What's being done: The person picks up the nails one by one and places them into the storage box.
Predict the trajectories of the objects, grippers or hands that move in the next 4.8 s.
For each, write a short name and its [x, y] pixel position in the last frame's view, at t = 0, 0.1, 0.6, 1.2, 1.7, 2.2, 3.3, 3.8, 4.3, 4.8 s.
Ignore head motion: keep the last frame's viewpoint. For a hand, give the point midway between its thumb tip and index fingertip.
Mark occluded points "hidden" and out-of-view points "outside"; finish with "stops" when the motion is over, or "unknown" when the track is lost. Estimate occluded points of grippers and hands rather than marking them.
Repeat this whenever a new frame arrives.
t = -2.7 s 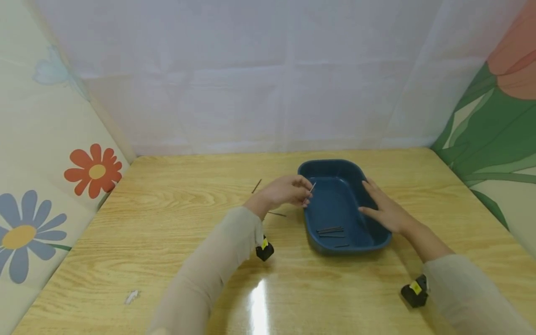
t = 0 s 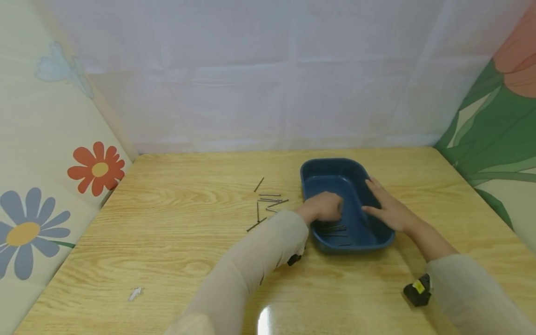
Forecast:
thin dark metal nail: [258, 212] [258, 212] [258, 212] [258, 212] [258, 212] [258, 212] [259, 213] [254, 209] [267, 205] [289, 195]
left hand: [344, 217] [347, 215] [348, 206] [324, 199] [301, 199] [273, 204] [258, 211] [260, 205] [277, 200] [299, 192]

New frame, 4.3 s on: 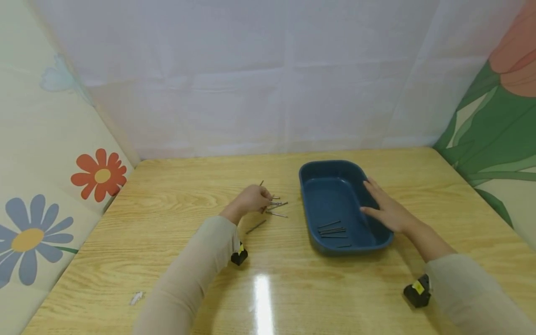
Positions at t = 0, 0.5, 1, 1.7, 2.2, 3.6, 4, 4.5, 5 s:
thin dark metal nail: [265, 207] [286, 197] [312, 187] [329, 197] [335, 205] hidden hidden [326, 220] [326, 220]
left hand: [275, 202] [297, 195] [317, 189] [336, 196] [341, 205] [336, 214] [337, 214] [344, 210] [346, 202]

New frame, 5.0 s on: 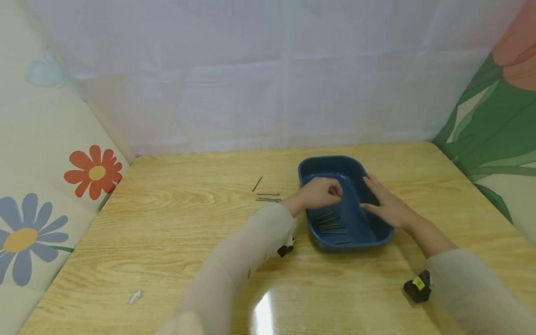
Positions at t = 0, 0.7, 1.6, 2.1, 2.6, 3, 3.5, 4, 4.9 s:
thin dark metal nail: hidden [258, 224] [258, 224] [252, 228] [260, 223] [267, 219] [275, 215] [293, 204] [325, 196]
left hand: [346, 199] [314, 196] [272, 218] [262, 219] [262, 219] [269, 218] [285, 208] [301, 201] [332, 194]

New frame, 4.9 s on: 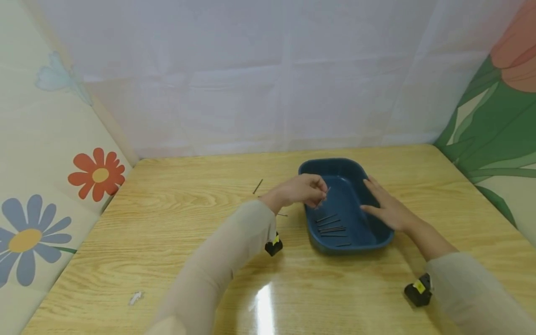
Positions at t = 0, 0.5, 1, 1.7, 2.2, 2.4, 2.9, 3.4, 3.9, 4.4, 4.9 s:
thin dark metal nail: [324, 196] [329, 197] [335, 202] [331, 212] [329, 217] stops
left hand: [332, 195] [338, 196] [339, 202] [336, 205] [335, 212] [337, 212] [347, 203] [347, 200] [331, 195] [306, 186] [282, 185]

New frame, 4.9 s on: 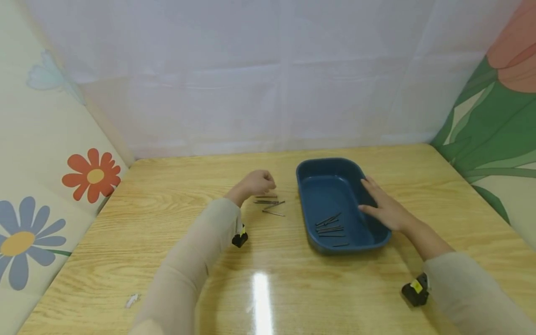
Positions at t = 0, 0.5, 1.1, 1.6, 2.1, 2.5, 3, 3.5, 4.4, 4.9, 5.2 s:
thin dark metal nail: [256, 185] [256, 185] [256, 185] [257, 182] [260, 184] [260, 186] [260, 183] [272, 182] [288, 178] [293, 178] [299, 177]
left hand: [280, 186] [268, 185] [258, 188] [257, 189] [259, 190] [260, 192] [262, 186] [274, 186] [292, 183] [299, 180] [303, 180]

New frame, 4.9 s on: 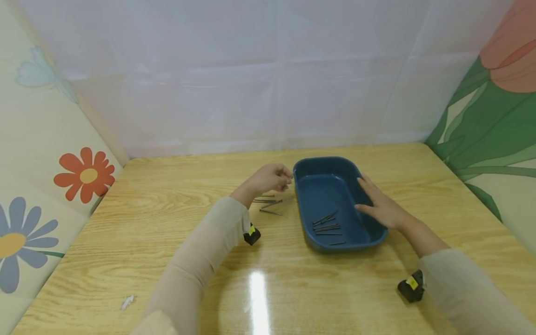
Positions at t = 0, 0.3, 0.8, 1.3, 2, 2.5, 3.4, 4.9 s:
thin dark metal nail: [291, 177] [296, 176] [306, 177] [316, 182] [330, 190] [331, 200] hidden [323, 212]
left hand: [296, 179] [300, 179] [310, 180] [320, 184] [334, 193] [335, 200] [333, 209] [343, 200]

